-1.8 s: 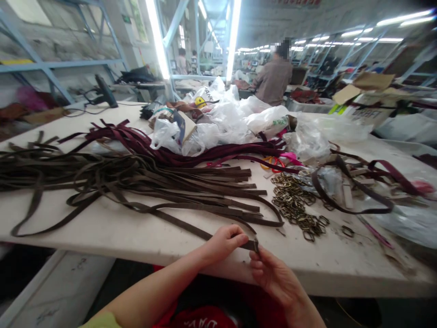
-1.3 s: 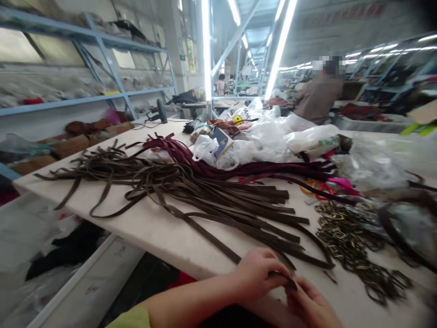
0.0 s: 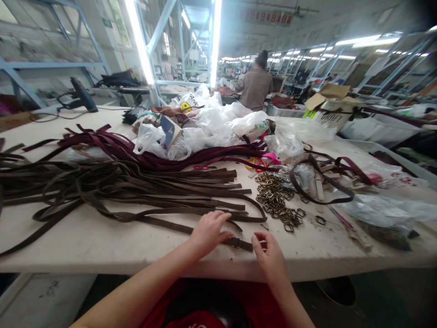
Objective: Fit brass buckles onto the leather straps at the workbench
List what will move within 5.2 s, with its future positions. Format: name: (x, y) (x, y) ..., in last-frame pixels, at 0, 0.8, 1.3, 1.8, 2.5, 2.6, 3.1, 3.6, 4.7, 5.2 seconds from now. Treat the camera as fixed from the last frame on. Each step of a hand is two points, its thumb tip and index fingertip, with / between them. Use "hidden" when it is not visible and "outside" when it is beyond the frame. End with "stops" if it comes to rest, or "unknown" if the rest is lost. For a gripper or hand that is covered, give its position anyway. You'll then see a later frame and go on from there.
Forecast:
dark brown leather strap: (157, 221) (165, 225) (165, 225) (165, 225) (165, 225) (165, 225) hidden hidden hidden hidden
dark brown leather strap: hidden (169, 216) (169, 217) (162, 217) (156, 213) (155, 213) (157, 216) (163, 217) hidden hidden
brass buckle: hidden (288, 224) (260, 228) (235, 234) (225, 233) (226, 233) (227, 235) (235, 242) hidden hidden
left hand: (231, 234)/(231, 216) (239, 239)/(241, 232) (236, 228)/(237, 229) (232, 225)/(235, 230) (221, 226)/(224, 225) (221, 229)/(222, 231) (231, 242)/(232, 232) (230, 225)/(233, 222) (241, 228)/(240, 234) (239, 231)/(238, 235)
right hand: (254, 238)/(254, 236) (288, 226)/(292, 226) (264, 227)/(266, 230) (240, 235)/(237, 235) (226, 233)/(229, 237) (226, 231)/(229, 235) (231, 234)/(232, 232) (263, 235)/(263, 236) (274, 217)/(276, 216) (274, 219)/(272, 218)

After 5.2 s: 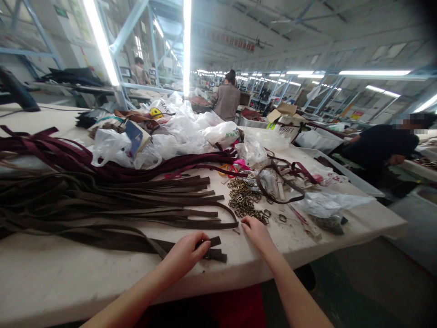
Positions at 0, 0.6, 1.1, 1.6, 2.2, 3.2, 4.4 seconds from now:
dark brown leather strap: (126, 231) (114, 232) (116, 231) (117, 228) (117, 230) (119, 237) (121, 234)
brass buckle: (242, 222) (208, 231) (211, 233) (208, 237) (214, 235) (208, 241) (212, 246)
left hand: (208, 243)/(208, 248) (203, 235)/(204, 238) (200, 230)/(199, 237) (202, 242)/(203, 244) (200, 233)/(198, 243) (204, 242)/(206, 243) (210, 258)/(210, 246)
right hand: (244, 224)/(242, 224) (211, 230)/(207, 225) (216, 232)/(216, 232) (216, 233)/(211, 236) (218, 237)/(217, 237) (207, 243)/(207, 243) (212, 247)/(216, 243)

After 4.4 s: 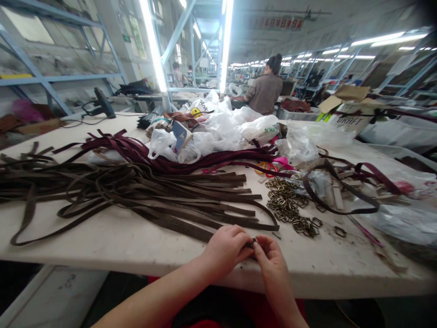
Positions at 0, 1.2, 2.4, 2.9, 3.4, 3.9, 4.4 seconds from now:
dark brown leather strap: (174, 214) (185, 214) hidden hidden hidden hidden hidden
dark brown leather strap: hidden (203, 203) (202, 206) (187, 212) (186, 213) (181, 215) (172, 216)
brass buckle: hidden hidden (291, 227) (266, 232) (256, 235) (248, 231) (251, 238)
left hand: (251, 253)/(251, 241) (250, 237)/(254, 232) (259, 240)/(257, 244) (258, 231)/(258, 238) (256, 236)/(260, 238) (246, 228)/(245, 227) (251, 240)/(250, 234)
right hand: (253, 242)/(257, 239) (264, 238)/(262, 239) (297, 227)/(299, 229) (272, 234)/(272, 230) (259, 235)/(260, 237) (248, 233)/(249, 235) (254, 239)/(251, 240)

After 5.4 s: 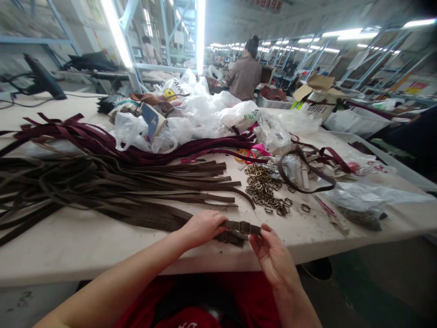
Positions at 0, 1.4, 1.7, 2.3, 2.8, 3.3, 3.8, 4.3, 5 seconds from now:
dark brown leather strap: (154, 207) (154, 219) (154, 219) hidden hidden hidden hidden hidden hidden
dark brown leather strap: hidden hidden (156, 208) (141, 207) (137, 213) (136, 210) (133, 223) stops
brass buckle: (244, 228) (226, 228) (226, 228) (226, 228) hidden hidden hidden hidden hidden
brass buckle: hidden hidden (269, 205) (228, 218) (216, 228) (214, 226) (213, 227) (211, 226) (219, 231)
left hand: (226, 230)/(226, 224) (208, 213)/(219, 209) (222, 225)/(222, 224) (213, 217)/(212, 221) (215, 220)/(216, 223) (211, 225)/(211, 230) (208, 226)/(209, 227) (207, 230)/(209, 225) (215, 243)/(215, 234)
right hand: (261, 230)/(264, 226) (254, 222)/(253, 210) (270, 205)/(273, 206) (233, 223)/(229, 215) (220, 228)/(219, 222) (211, 226)/(216, 228) (212, 227)/(215, 227) (212, 229)/(212, 227) (217, 232)/(224, 228)

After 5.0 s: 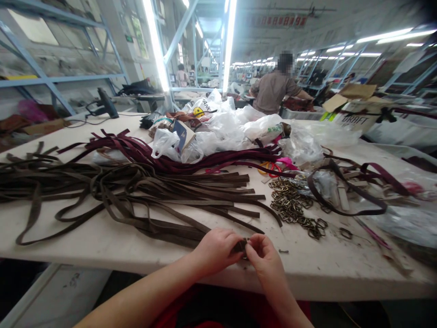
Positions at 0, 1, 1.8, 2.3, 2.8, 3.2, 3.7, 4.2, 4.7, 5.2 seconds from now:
dark brown leather strap: (167, 225) (177, 225) hidden hidden hidden hidden hidden hidden hidden hidden
dark brown leather strap: hidden hidden (182, 210) (177, 212) (179, 212) (182, 215) (181, 217) (180, 210) (178, 213) (167, 209)
brass buckle: hidden hidden (285, 216) (251, 232) (259, 230) (253, 242) (252, 241) (245, 235) (246, 241) (244, 236)
left hand: (242, 256)/(242, 246) (243, 232)/(247, 218) (248, 230)/(245, 236) (247, 233)/(241, 239) (246, 231)/(242, 236) (245, 245)/(244, 252) (252, 242)/(252, 243) (243, 236)/(242, 237) (245, 254)/(246, 239) (211, 234)/(212, 228)
right hand: (246, 244)/(252, 241) (269, 243)/(271, 241) (291, 218)/(290, 219) (256, 240)/(254, 232) (264, 230)/(263, 231) (257, 242)/(256, 238) (249, 241)/(250, 242) (247, 237)/(247, 242) (262, 243)/(263, 242) (268, 250)/(267, 243)

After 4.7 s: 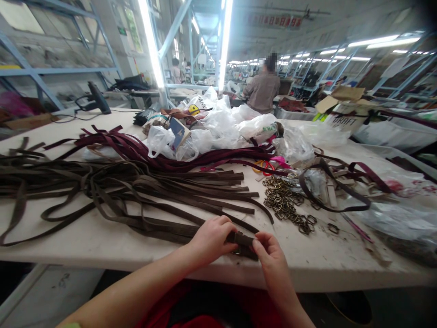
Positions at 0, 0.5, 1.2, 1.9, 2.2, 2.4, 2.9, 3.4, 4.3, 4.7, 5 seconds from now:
dark brown leather strap: (171, 210) (159, 206) (161, 203) hidden hidden hidden hidden hidden hidden hidden hidden
dark brown leather strap: hidden hidden hidden (181, 200) (181, 200) (180, 204) (173, 203) (173, 205) stops
brass buckle: hidden hidden hidden (279, 213) (278, 215) (263, 216) (249, 217) (251, 224) (246, 225) (239, 219) (238, 221)
left hand: (237, 249)/(238, 235) (205, 232)/(206, 226) (206, 234)/(203, 233) (245, 222)/(248, 223) (248, 222)/(245, 227) (247, 219)/(244, 223) (248, 219)/(243, 225) (247, 227)/(245, 232) (246, 224)/(248, 226) (234, 218)/(233, 217) (234, 220)/(232, 220)
right hand: (253, 239)/(255, 237) (260, 246)/(259, 239) (235, 250)/(233, 245) (282, 214)/(286, 214) (280, 216)/(281, 219) (270, 217)/(270, 218) (252, 229)/(245, 225) (257, 223)/(256, 223) (248, 224)/(250, 223) (241, 221)/(243, 223) (238, 223)/(242, 226)

